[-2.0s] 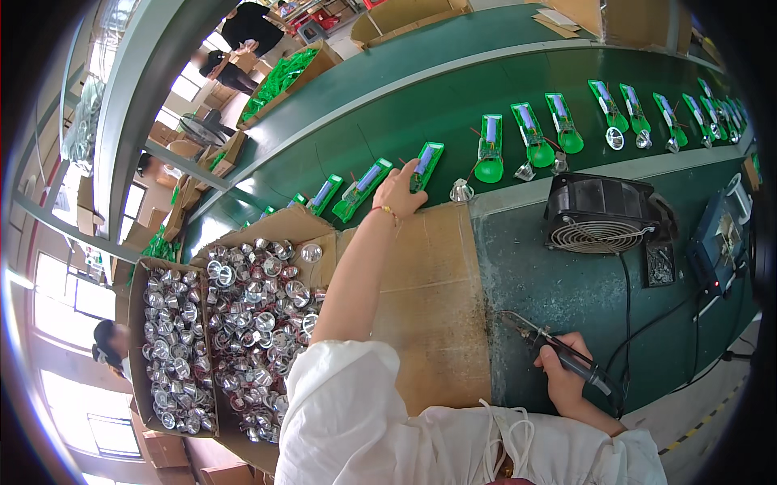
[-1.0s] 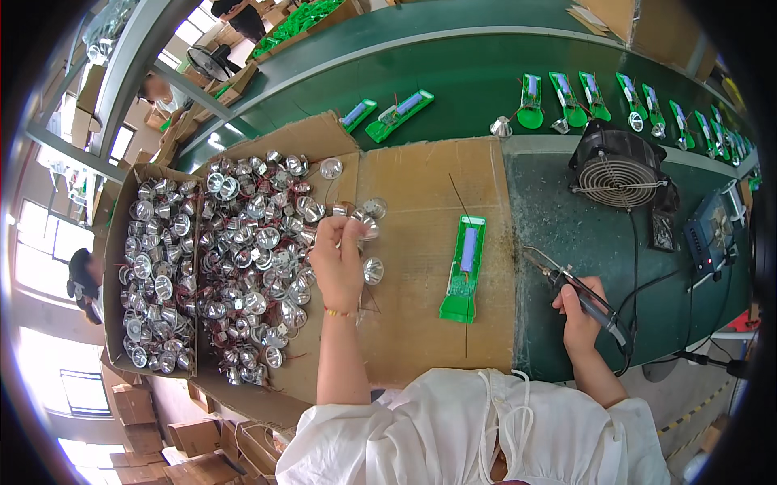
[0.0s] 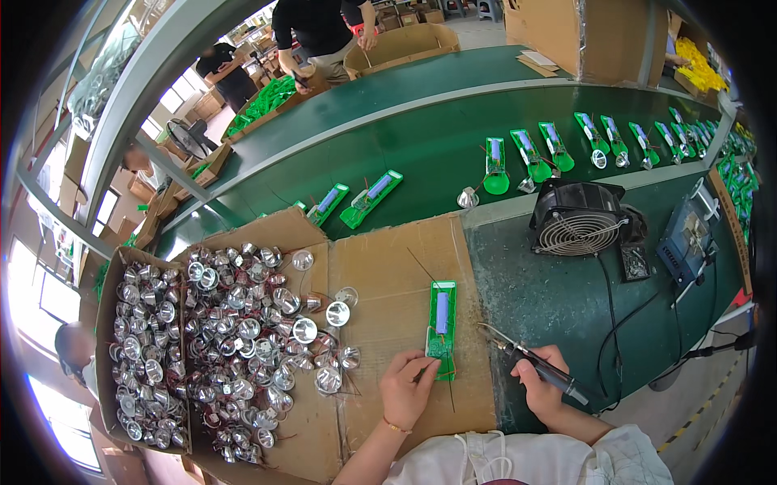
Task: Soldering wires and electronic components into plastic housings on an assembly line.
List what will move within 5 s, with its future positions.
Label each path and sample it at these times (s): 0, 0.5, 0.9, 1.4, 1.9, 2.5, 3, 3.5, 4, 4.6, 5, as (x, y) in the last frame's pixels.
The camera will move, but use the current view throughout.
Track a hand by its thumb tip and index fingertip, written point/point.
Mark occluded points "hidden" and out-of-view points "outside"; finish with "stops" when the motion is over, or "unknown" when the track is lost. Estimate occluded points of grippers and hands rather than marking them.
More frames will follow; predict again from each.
soldering iron: (543, 369) (546, 365) (543, 364) (544, 364) (544, 364) (540, 367) (540, 365) (539, 365) (543, 365) (546, 364) (529, 358)
silver reflector cup with wires: (416, 375) (427, 348) (428, 341) (428, 343) (428, 346) (430, 340) (430, 342) (430, 340) (430, 348) (411, 345) (414, 350)
left hand: (436, 363)/(432, 360) (443, 348)/(437, 343) (444, 348)/(439, 342) (445, 349)/(441, 342) (444, 350)/(439, 342) (442, 351)/(439, 344) (443, 352)/(437, 348) (444, 350)/(436, 348) (445, 350)/(437, 350) (435, 335)/(431, 338) (440, 340)/(435, 343)
right hand: (521, 361)/(529, 357) (529, 356)/(534, 346) (530, 355)/(533, 347) (530, 356)/(534, 348) (529, 354)/(533, 347) (526, 359)/(531, 349) (527, 358)/(533, 349) (526, 357)/(532, 349) (530, 356)/(534, 348) (526, 361)/(534, 350) (504, 352)/(513, 346)

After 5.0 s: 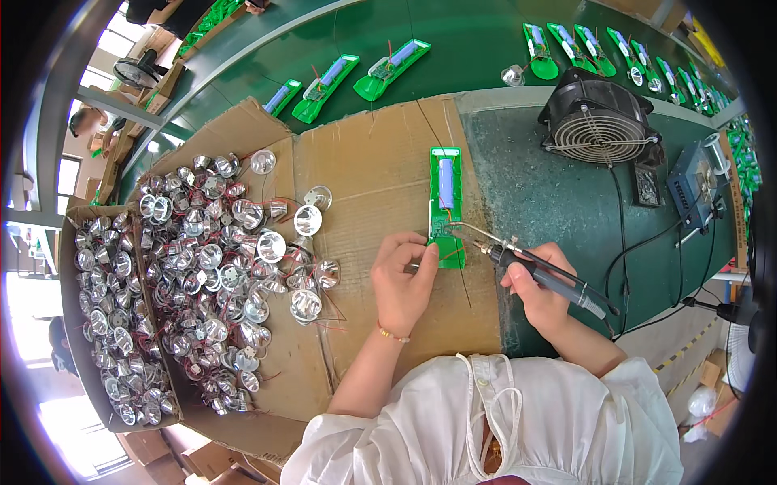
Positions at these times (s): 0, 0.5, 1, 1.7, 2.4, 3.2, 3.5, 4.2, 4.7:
soldering iron: (540, 274) (533, 270) (552, 274) (539, 278) (559, 277) (562, 280) (564, 269) (565, 276) (529, 296)
green housing with battery: (392, 69) (392, 69) (392, 69) (392, 69) (392, 69) (425, 56) (422, 172) (429, 234) (429, 234)
silver reflector cup with wires: (412, 267) (410, 260) (420, 263) (425, 257) (427, 254) (465, 72) stops
silver reflector cup with wires: hidden hidden hidden hidden hidden hidden hidden (298, 221) (398, 288)
left hand: (432, 246)/(427, 249) (431, 246)/(423, 250) (429, 246)/(422, 246) (434, 246)/(427, 246) (433, 243)/(425, 243) (410, 89)/(396, 70) (435, 222)/(410, 199) (305, 209)/(312, 210) (420, 274)/(413, 274)
right hand: (512, 264)/(520, 257) (507, 262)/(514, 258) (534, 266)/(540, 261) (510, 270)/(517, 264) (541, 268)/(545, 264) (533, 270)/(540, 264) (544, 262)/(550, 259) (547, 261)/(552, 257) (501, 292)/(509, 283)

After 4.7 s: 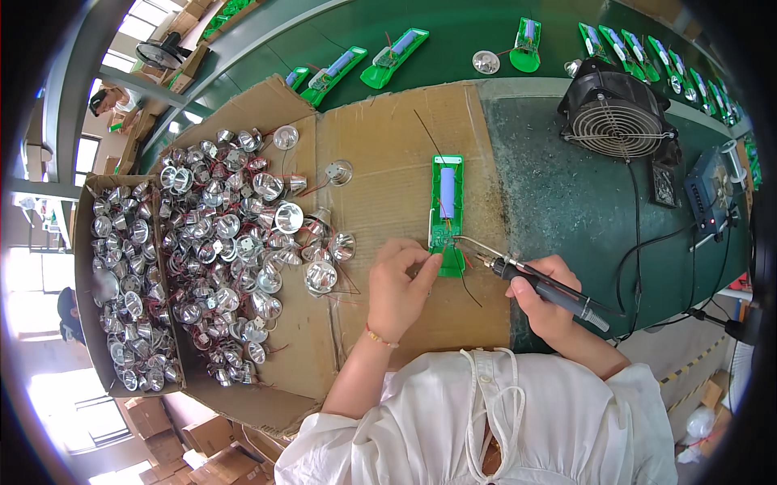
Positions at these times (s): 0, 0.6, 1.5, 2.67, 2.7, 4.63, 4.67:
soldering iron: (543, 285) (548, 282) (535, 278) (572, 278) (571, 276) (535, 295) (535, 296)
green housing with battery: (395, 57) (395, 57) (395, 57) (423, 46) (422, 50) (442, 225) (442, 225)
silver reflector cup with wires: (413, 269) (408, 267) (410, 255) (485, 54) stops
left hand: (436, 256)/(429, 255) (437, 257)/(429, 257) (437, 252)/(429, 259) (411, 80)/(395, 60) (410, 86)/(397, 66) (432, 269)/(424, 270) (432, 268)/(424, 270)
right hand: (515, 279)/(524, 271) (531, 273)/(537, 268) (508, 272)/(515, 269) (547, 266)/(554, 260) (546, 265)/(554, 260) (506, 290)/(517, 282) (506, 289)/(518, 281)

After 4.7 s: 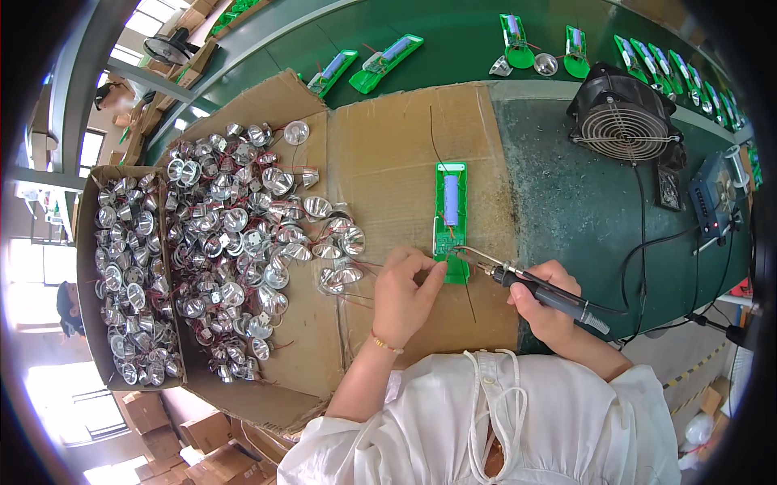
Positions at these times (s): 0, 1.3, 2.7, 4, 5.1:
soldering iron: (543, 292) (541, 281) (559, 265) (490, 271) (499, 265)
green housing with battery: (386, 63) (386, 63) (424, 44) (470, 249) (472, 238)
silver reflector cup with wires: (420, 276) (418, 263) (473, 72) stops
left hand: (441, 264)/(433, 266) (443, 253)/(431, 262) (427, 48)/(415, 40) (445, 271)/(443, 261) (442, 277)/(437, 261)
right hand: (515, 286)/(526, 278) (512, 273)/(519, 270) (540, 252)/(543, 248) (468, 279)/(473, 244) (481, 272)/(493, 235)

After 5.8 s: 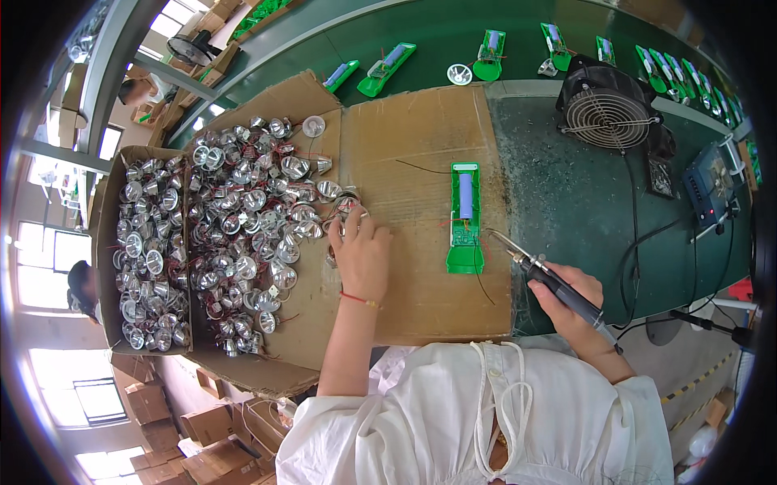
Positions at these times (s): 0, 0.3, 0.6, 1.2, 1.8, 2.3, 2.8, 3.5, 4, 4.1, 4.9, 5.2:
soldering iron: (556, 286) (558, 289) (554, 285) (551, 281) (547, 277) (549, 279) (574, 258) (565, 256) (570, 249) (571, 248) (568, 265) (553, 278)
green housing with battery: (465, 218) (465, 218) (465, 218) (465, 218) (465, 218) (465, 218) (467, 212) (488, 45) stops
green housing with battery: (386, 69) (386, 69) (386, 69) (386, 69) (386, 69) (386, 69) (386, 69) (420, 56) (456, 206) stops
silver reflector cup with wires: (350, 218) (428, 271) (432, 261) (436, 259) (437, 258) (442, 269) (448, 279) (469, 70) stops
left hand: (387, 232)/(382, 229) (433, 251)/(428, 252) (453, 251)/(447, 252) stops
right hand: (537, 284)/(547, 262) (532, 285)/(539, 268) (528, 278)/(533, 267) (526, 274)/(532, 267) (524, 271)/(529, 264) (530, 270)/(534, 264) (557, 247)/(561, 243) (545, 247)/(552, 243) (549, 239)/(553, 237) (550, 237)/(554, 236) (549, 255)/(553, 249) (533, 270)/(539, 261)

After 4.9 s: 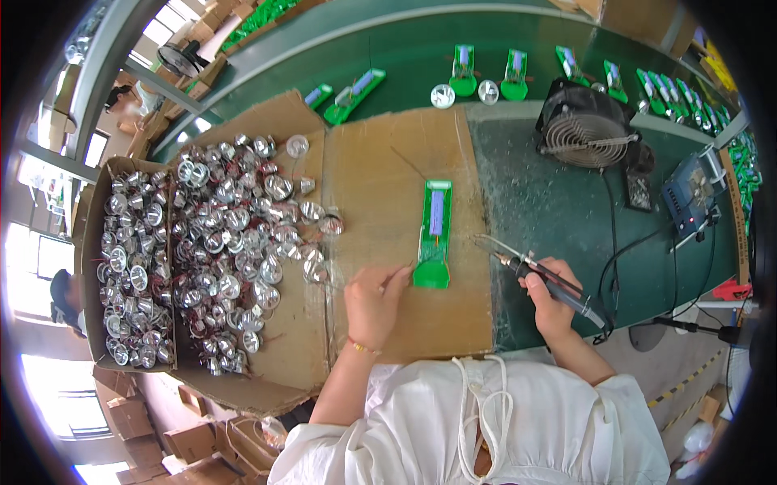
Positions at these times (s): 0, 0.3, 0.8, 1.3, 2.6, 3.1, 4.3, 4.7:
soldering iron: (549, 283) (534, 296) (523, 292) (520, 296) (496, 302) (518, 288) (546, 287) (558, 278)
green housing with battery: (433, 234) (433, 234) (433, 234) (433, 234) (433, 234) (433, 234) (438, 235) (452, 86)
silver reflector cup with wires: (385, 286) (394, 284) (403, 279) (406, 280) (371, 281) (405, 275) (412, 303) (444, 127)
left hand: (404, 270)/(401, 268) (416, 272)/(412, 269) (425, 268)/(419, 269) (426, 267)/(420, 266) (400, 269)/(390, 268) (425, 261)/(419, 266) (419, 268)/(411, 270) (418, 99)/(404, 95)
right hand: (530, 274)/(533, 268) (514, 289)/(520, 280) (498, 285)/(503, 278) (493, 289)/(501, 282) (471, 298)/(473, 291) (494, 282)/(499, 276) (530, 284)/(535, 276) (533, 262)/(540, 262)

